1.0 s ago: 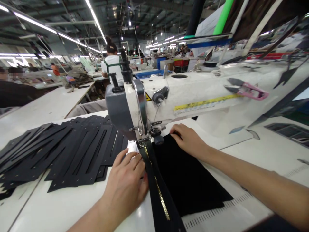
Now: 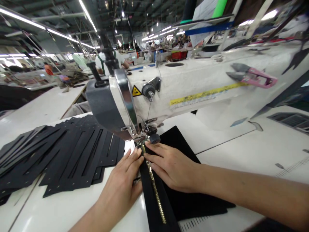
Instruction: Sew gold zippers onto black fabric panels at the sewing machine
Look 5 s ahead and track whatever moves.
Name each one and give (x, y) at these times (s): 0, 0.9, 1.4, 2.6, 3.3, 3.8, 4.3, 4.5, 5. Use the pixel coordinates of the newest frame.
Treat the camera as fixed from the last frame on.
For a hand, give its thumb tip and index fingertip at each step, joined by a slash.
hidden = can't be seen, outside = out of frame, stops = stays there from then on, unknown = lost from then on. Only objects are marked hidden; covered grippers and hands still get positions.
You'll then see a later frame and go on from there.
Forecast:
black fabric panel with gold zipper and frame: (179, 197) (179, 204) (178, 203) (172, 166) (168, 147) (158, 161) (163, 148) (162, 146) (162, 137)
left hand: (139, 175)/(146, 159) (138, 174)/(146, 160) (139, 174)/(146, 161) (139, 178)/(145, 171) (133, 159)/(141, 154) (135, 163)/(143, 156) (134, 165)/(144, 156) (133, 171)/(143, 165) (140, 163)/(140, 165)
right hand: (151, 165)/(143, 155) (148, 170)/(144, 149) (150, 169)/(142, 153) (165, 217)/(150, 201) (152, 179)/(144, 171) (144, 147)/(149, 148) (144, 142)/(148, 144) (151, 188)/(141, 166) (146, 165)/(144, 164)

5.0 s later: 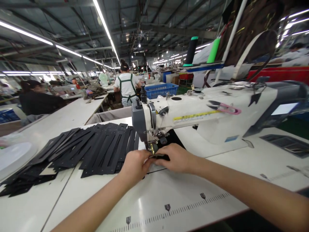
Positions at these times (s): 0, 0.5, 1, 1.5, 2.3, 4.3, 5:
black fabric panel with gold zipper and frame: (169, 142) (171, 148) (171, 142) (171, 145) (171, 140) (176, 151) (178, 157)
left hand: (152, 159)/(152, 161) (151, 163)/(156, 163) (153, 155)/(154, 157) (151, 161)/(154, 160) (153, 153)/(152, 154) (148, 153)/(152, 163) (186, 183)/(191, 175)
right hand: (157, 161)/(155, 161) (160, 164)/(153, 160) (157, 157)/(152, 154) (157, 160)/(153, 154) (157, 151)/(152, 151) unknown

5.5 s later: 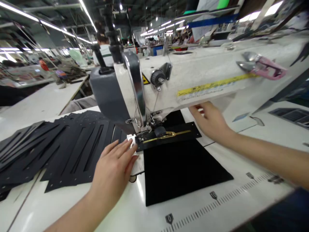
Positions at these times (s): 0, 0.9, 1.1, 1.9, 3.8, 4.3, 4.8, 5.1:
black fabric panel with gold zipper and frame: (174, 155) (173, 169) (168, 164) (168, 160) hidden hidden hidden hidden
black fabric panel with gold zipper: hidden hidden hidden hidden hidden hidden (250, 225) (237, 205)
black slotted zipper frame strip: hidden hidden hidden hidden (114, 134) (119, 151) (126, 175) (126, 175)
left hand: (137, 157)/(141, 151) (136, 153)/(144, 149) (136, 150)/(142, 145) (136, 145)/(140, 147) (105, 164)/(113, 156) unknown
right hand: (186, 114)/(186, 114) (151, 145)/(143, 145) (149, 143)/(145, 146) (148, 141)/(144, 145) unknown

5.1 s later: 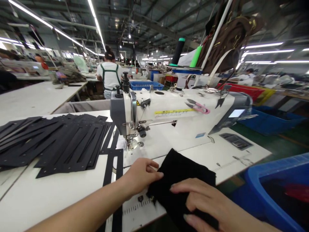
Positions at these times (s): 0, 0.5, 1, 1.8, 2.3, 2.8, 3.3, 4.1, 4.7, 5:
black fabric panel with gold zipper: (181, 180) (176, 207) (181, 216) (177, 175) (166, 167) (162, 163) (161, 160) (166, 171) (166, 178) (165, 176)
black slotted zipper frame strip: (113, 177) (113, 177) (113, 177) (113, 177) (113, 177) (113, 177) (113, 177) (126, 186) (134, 192) (139, 185)
left hand: (164, 173)/(162, 171) (147, 197)/(153, 195) (167, 187)/(168, 192) (142, 169)/(141, 166) (154, 190)/(144, 153) (156, 189)/(143, 151) (154, 195)/(142, 152) unknown
right hand: (190, 211)/(192, 215) (200, 192)/(185, 189) (185, 180)/(181, 172) (157, 144)/(161, 145) (164, 139)/(165, 133) (148, 174)/(150, 172) (148, 172)/(145, 176) (144, 164)/(138, 150) (145, 178)/(134, 164) (146, 176)/(134, 164)

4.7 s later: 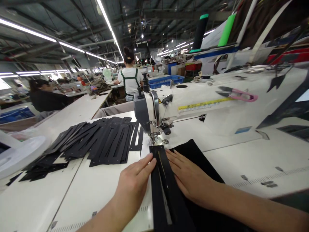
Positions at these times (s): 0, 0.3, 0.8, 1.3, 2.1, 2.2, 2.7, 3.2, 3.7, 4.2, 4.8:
black fabric panel with gold zipper: (198, 177) (196, 175) (193, 168) (189, 166) (192, 166) (190, 162) (184, 148) (181, 148) (181, 148) (183, 146) (185, 150)
black slotted zipper frame strip: (164, 187) (167, 185) (160, 183) (153, 178) (161, 178) (162, 175) (165, 165) (164, 165) (163, 166) (148, 157) (155, 169)
left hand: (146, 174)/(156, 164) (157, 171)/(164, 167) (158, 171)/(160, 168) (154, 174)/(160, 167) (156, 170)/(163, 162) (156, 166)/(160, 160) (153, 152)/(158, 149) stops
right hand: (173, 174)/(161, 160) (174, 173)/(160, 160) (171, 171)/(159, 156) (169, 175)/(160, 154) (172, 175)/(160, 160) (172, 172)/(158, 157) (168, 159)/(156, 149) (169, 160)/(155, 148) (167, 156)/(155, 144) (166, 152)/(159, 140) (165, 155)/(158, 143)

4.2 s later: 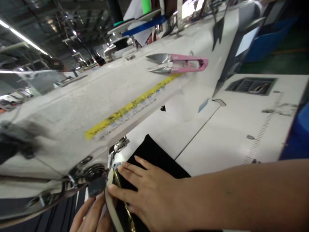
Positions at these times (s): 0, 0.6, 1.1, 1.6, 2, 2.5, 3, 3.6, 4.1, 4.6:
black fabric panel with gold zipper: (152, 171) (156, 174) (148, 184) (146, 188) (147, 189) (152, 186) (153, 200) (155, 210) (148, 195) (143, 175)
black slotted zipper frame strip: (117, 206) (128, 221) (123, 223) (122, 221) (124, 224) (126, 222) outside outside (120, 228) (115, 203)
right hand: (126, 210)/(110, 188) (130, 212)/(114, 190) (138, 206)/(111, 197) (136, 208)/(113, 197) (138, 205)/(111, 196) (135, 206)/(110, 196) outside outside outside (127, 231)/(121, 231)

